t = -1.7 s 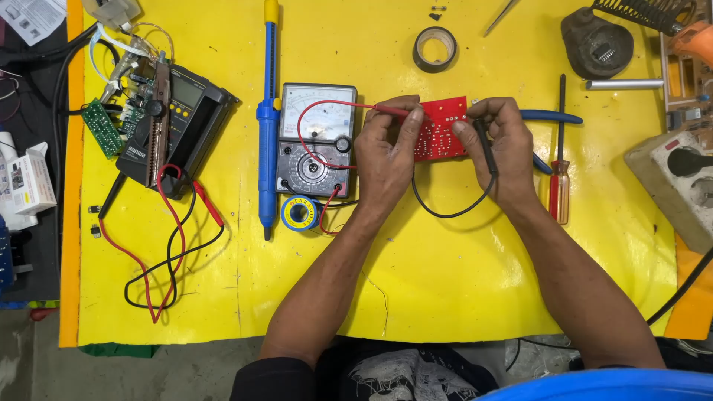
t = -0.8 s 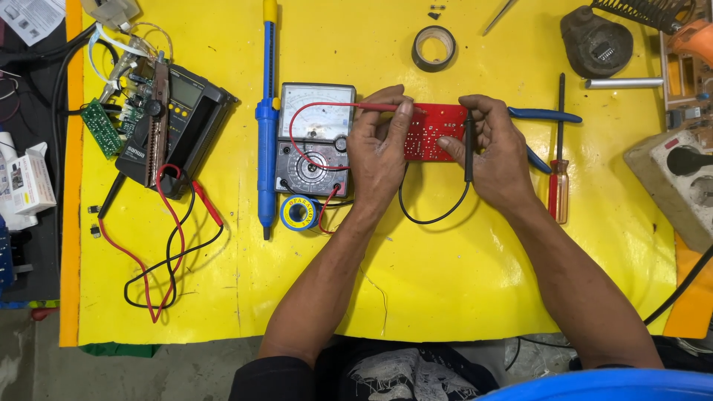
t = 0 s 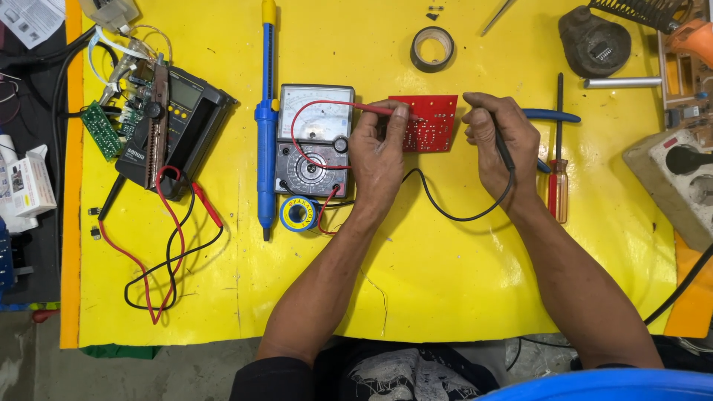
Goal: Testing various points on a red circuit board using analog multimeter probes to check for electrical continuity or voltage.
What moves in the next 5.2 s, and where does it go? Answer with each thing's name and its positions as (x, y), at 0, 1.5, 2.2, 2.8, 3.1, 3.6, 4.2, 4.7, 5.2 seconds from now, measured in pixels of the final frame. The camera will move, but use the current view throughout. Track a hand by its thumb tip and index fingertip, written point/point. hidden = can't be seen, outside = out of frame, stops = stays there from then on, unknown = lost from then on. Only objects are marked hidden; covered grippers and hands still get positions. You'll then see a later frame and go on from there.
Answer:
red multimeter probe: (382, 110) (385, 101) (381, 101) (534, 312) (564, 356) (546, 365) (549, 360) (546, 356) (545, 354)
black multimeter probe: (501, 145) (482, 139) (476, 121) (474, 117) (474, 114) (469, 110) stops
left hand: (403, 110)/(407, 107) (411, 100)/(413, 92) (403, 100)/(410, 96) (553, 298)/(575, 290) (572, 349)/(562, 333) (560, 352)/(558, 341) (557, 339)/(558, 338) (554, 333)/(548, 335) (548, 323)/(546, 329)
right hand: (482, 113)/(468, 99) (455, 120)/(470, 102) (444, 110)/(452, 92) (445, 110)/(453, 94) (448, 107)/(456, 95) (443, 110)/(453, 98) stops

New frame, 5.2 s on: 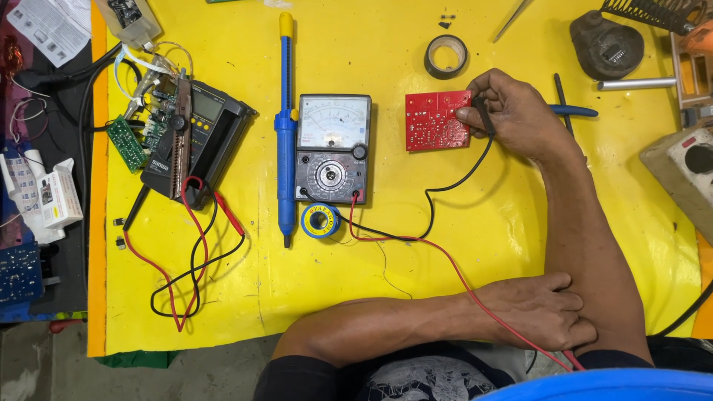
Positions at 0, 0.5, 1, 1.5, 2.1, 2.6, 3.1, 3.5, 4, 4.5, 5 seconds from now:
red circuit board: (437, 121) (436, 121) (438, 121) (437, 120) (437, 122) (437, 121) (438, 121) (438, 121) (438, 122) (443, 113) (449, 111)
red multimeter probe: (569, 356) (568, 358) (567, 356) (570, 352) (569, 358) (571, 354) (570, 348) (457, 242) (351, 138) (392, 94) (402, 100)
left hand: (571, 325)/(570, 331) (574, 317)/(570, 329) (576, 326)/(571, 335) (566, 322)/(565, 330) (566, 321)/(567, 331) (573, 318)/(569, 327) (571, 317)/(573, 323) (513, 218)/(542, 202) (379, 91)/(397, 105) (421, 75)/(412, 72) (438, 93)/(435, 91)

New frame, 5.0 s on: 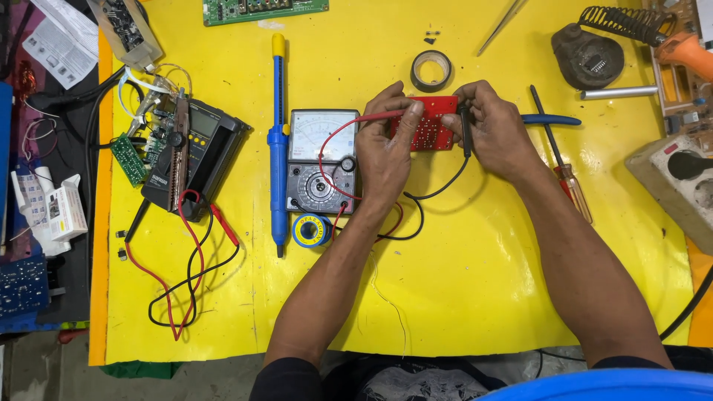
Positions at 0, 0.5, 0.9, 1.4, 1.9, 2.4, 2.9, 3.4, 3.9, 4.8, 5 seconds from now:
red circuit board: (431, 124) (429, 124) (427, 123) (427, 123) (427, 118) (428, 112) (428, 116) (428, 112) (428, 108) (425, 106) (424, 104)
black multimeter probe: (466, 129) (497, 115) (495, 125) (481, 131) (476, 129) (477, 125) (476, 126) (477, 125) (473, 125) (471, 128) (470, 130)
left hand: (417, 107)/(416, 105) (408, 104)/(410, 103) (407, 103)/(409, 103) (408, 106)/(409, 105) (409, 105)/(412, 102) (410, 112)/(410, 107) (407, 114)/(409, 105) (404, 116)/(403, 107) (402, 113)/(397, 104) (401, 110)/(401, 103) (403, 112)/(403, 106)
right hand: (447, 121)/(454, 104) (475, 102)/(471, 83) (463, 105)/(475, 83) (451, 120)/(455, 107) (448, 122)/(450, 108) (453, 116)/(454, 103) (454, 115)/(457, 99) (455, 114)/(458, 99) (452, 115)/(453, 98) (447, 119)/(453, 104) (445, 119)/(452, 106)

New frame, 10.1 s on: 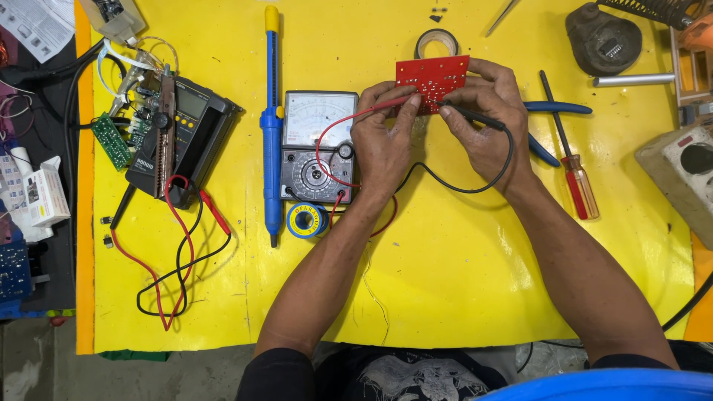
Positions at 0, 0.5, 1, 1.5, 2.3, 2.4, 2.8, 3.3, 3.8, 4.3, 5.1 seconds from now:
red multimeter probe: (391, 102) (381, 102) stops
black multimeter probe: (477, 116) (477, 115) (489, 112) (490, 112) (495, 106) stops
left hand: (415, 99)/(414, 90) (403, 98)/(405, 92) stops
right hand: (442, 110)/(448, 93) (443, 110)/(449, 93) (449, 108)/(453, 99) (451, 107)/(454, 100) (456, 101)/(458, 95) stops

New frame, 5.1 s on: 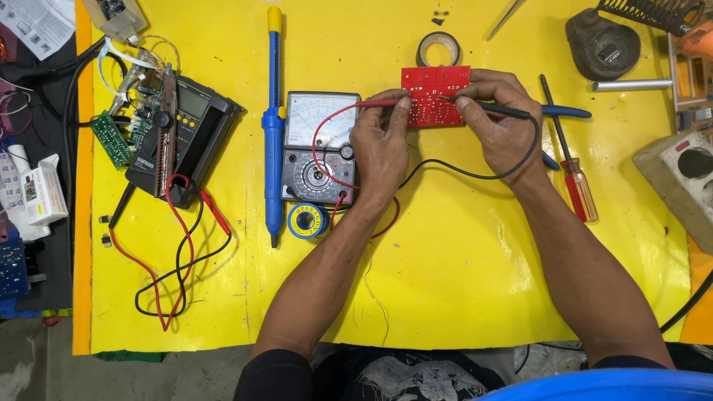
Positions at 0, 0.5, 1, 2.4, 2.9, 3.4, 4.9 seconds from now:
red multimeter probe: (381, 102) (386, 104) (384, 103) (391, 105) (396, 107) (394, 104) (402, 107)
left hand: (403, 102)/(408, 97) (409, 104)/(413, 100) (406, 102)/(411, 99) (416, 105)/(418, 100) (420, 106)/(420, 99) (418, 105)/(418, 98) (428, 110)/(427, 100)

